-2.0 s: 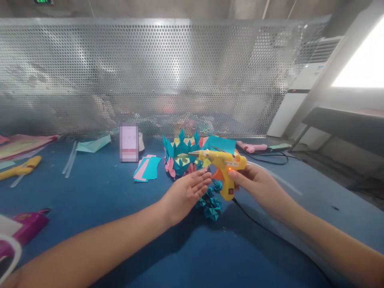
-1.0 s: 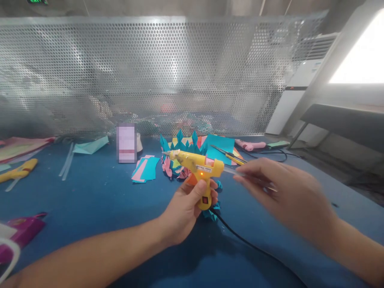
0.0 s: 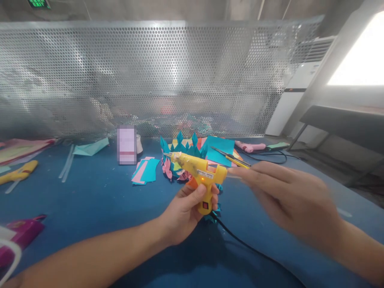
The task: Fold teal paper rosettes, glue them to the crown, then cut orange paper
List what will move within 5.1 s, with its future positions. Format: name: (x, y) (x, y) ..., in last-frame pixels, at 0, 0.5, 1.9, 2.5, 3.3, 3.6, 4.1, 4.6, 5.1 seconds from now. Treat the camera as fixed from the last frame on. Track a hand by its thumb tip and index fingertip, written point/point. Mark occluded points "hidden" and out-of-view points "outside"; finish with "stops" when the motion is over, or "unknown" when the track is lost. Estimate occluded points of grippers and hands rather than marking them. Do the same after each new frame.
yellow hot glue gun: (203, 174) (204, 174) (207, 182) (204, 176) (207, 176) (206, 176) (209, 184) (210, 178) (244, 149)
long clear glue stick: (276, 190) (274, 189) (267, 196) (266, 189) (270, 191) (270, 195) (272, 202) (271, 186) (306, 198)
left hand: (205, 184)/(213, 185) (207, 187)/(214, 187) (216, 197)/(223, 196) (211, 190)/(217, 194) (211, 188)/(219, 201) (212, 190)/(219, 203) (221, 201)/(223, 211) (221, 193)/(227, 196) (234, 211)/(231, 193)
right hand: (254, 182)/(230, 173) (249, 179)/(231, 173) (243, 181)/(237, 193) (238, 182)/(238, 181) (248, 183)/(234, 179) (249, 183)/(236, 186) (248, 189)/(239, 197) (240, 181)/(233, 183) (260, 146)/(254, 165)

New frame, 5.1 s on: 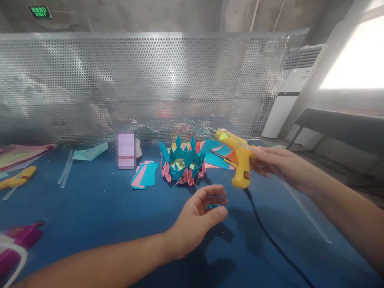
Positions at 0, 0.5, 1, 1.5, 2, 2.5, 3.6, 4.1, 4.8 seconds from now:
yellow hot glue gun: (239, 152) (267, 162) (266, 167) (263, 165) stops
long clear glue stick: (295, 196) (312, 183) (301, 181) (313, 190) stops
teal paper crown with pink flowers: (182, 163) (185, 164) (183, 162) (169, 152) (167, 148) (167, 143) (159, 146) stops
bunch of teal paper rosettes: (212, 206) (212, 206) (212, 206) (212, 206) (205, 214) (198, 210) (190, 203) (182, 177) (162, 170)
left hand: (229, 209)/(226, 193) (188, 173)/(184, 158) (185, 172)/(183, 153) (170, 164)/(170, 146) (169, 160)/(168, 143) (168, 153)/(167, 138) (187, 178)/(191, 177) (208, 232)/(225, 228) (163, 177)/(168, 181)
right hand: (252, 149)/(247, 166) (279, 158)/(274, 169) (263, 159)/(262, 159) (221, 243)/(193, 195) (220, 222)/(197, 208) (209, 232)/(185, 208) (197, 212)/(186, 209) (185, 185)/(176, 180) (187, 156)/(182, 156)

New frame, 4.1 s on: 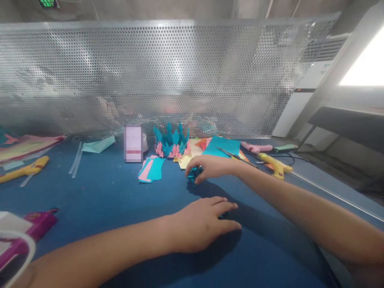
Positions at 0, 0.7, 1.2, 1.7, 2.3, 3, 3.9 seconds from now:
bunch of teal paper rosettes: (194, 174) (173, 166) (160, 162) stops
yellow utility knife: (240, 158) (240, 159) (240, 159) (247, 161) (261, 168) stops
stack of orange paper: hidden hidden hidden hidden (196, 163) (196, 163) (197, 151)
left hand: (222, 232)/(240, 230) (172, 173)/(178, 177) (183, 173)/(185, 173) (188, 174)/(190, 165) (180, 163)/(189, 154) (177, 158)/(186, 157) (176, 156)/(186, 154)
right hand: (196, 182)/(187, 177) (198, 152)/(192, 153) (241, 159)/(243, 156) unknown

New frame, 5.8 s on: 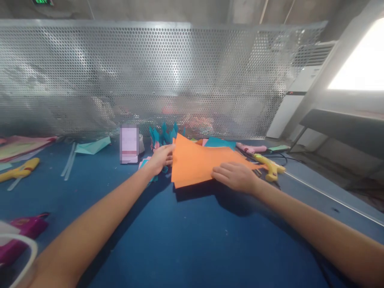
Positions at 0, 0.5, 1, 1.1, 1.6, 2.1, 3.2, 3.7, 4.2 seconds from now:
stack of orange paper: (207, 162) (212, 163) (215, 162) (215, 162) (215, 163) (213, 171) (231, 163) stops
orange paper sheet: hidden hidden hidden hidden hidden (212, 152) (207, 227) (202, 192) (205, 187)
left hand: (175, 144)/(176, 146) (181, 161)/(183, 149) (179, 161)/(186, 159) (179, 160)/(186, 158) (181, 158)/(187, 152) (182, 155)/(184, 155) (199, 179)/(195, 164) (192, 167)/(189, 156) (202, 170)/(198, 169)
right hand: (217, 173)/(213, 175) (220, 174)/(218, 175) (225, 174)/(221, 177) (225, 175)/(221, 178) (223, 176)/(223, 179) (238, 152)/(239, 159) (239, 200)/(231, 203) (231, 166)/(234, 172) (228, 155)/(224, 154)

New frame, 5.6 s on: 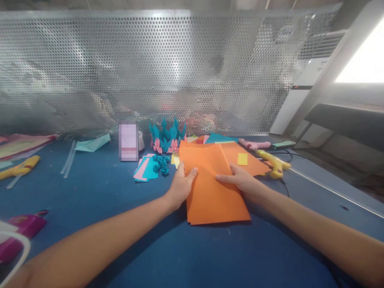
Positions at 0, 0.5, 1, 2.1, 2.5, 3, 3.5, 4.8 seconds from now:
orange paper sheet: (211, 184) (211, 184) (210, 184) (203, 186) (203, 186) (203, 186) (203, 187) (205, 174)
left hand: (199, 168)/(195, 164) (198, 168)/(196, 163) (197, 170)/(188, 153) (191, 176)/(194, 172) (189, 178)/(192, 172) (190, 180)/(192, 175) (193, 186)/(192, 176) (190, 175)/(194, 169)
right hand: (215, 176)/(212, 168) (214, 176)/(212, 168) (214, 173)/(217, 158) (213, 193)/(195, 192) (213, 192)/(196, 193) (212, 194)/(195, 193) (214, 196)/(195, 194) (217, 175)/(218, 158)

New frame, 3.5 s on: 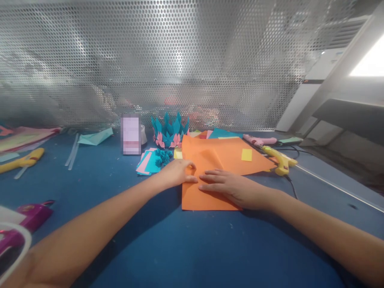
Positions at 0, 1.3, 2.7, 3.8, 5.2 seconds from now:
orange paper sheet: (208, 181) (211, 168) (207, 173) (210, 178) (211, 179)
left hand: (198, 180)/(196, 170) (194, 169)/(199, 163) (192, 176)/(194, 172) (213, 175)/(216, 173) (224, 157)/(215, 154)
right hand: (219, 191)/(199, 188) (223, 169)/(224, 151) (219, 175)/(215, 159) (221, 180)/(217, 168) (229, 191)/(239, 182)

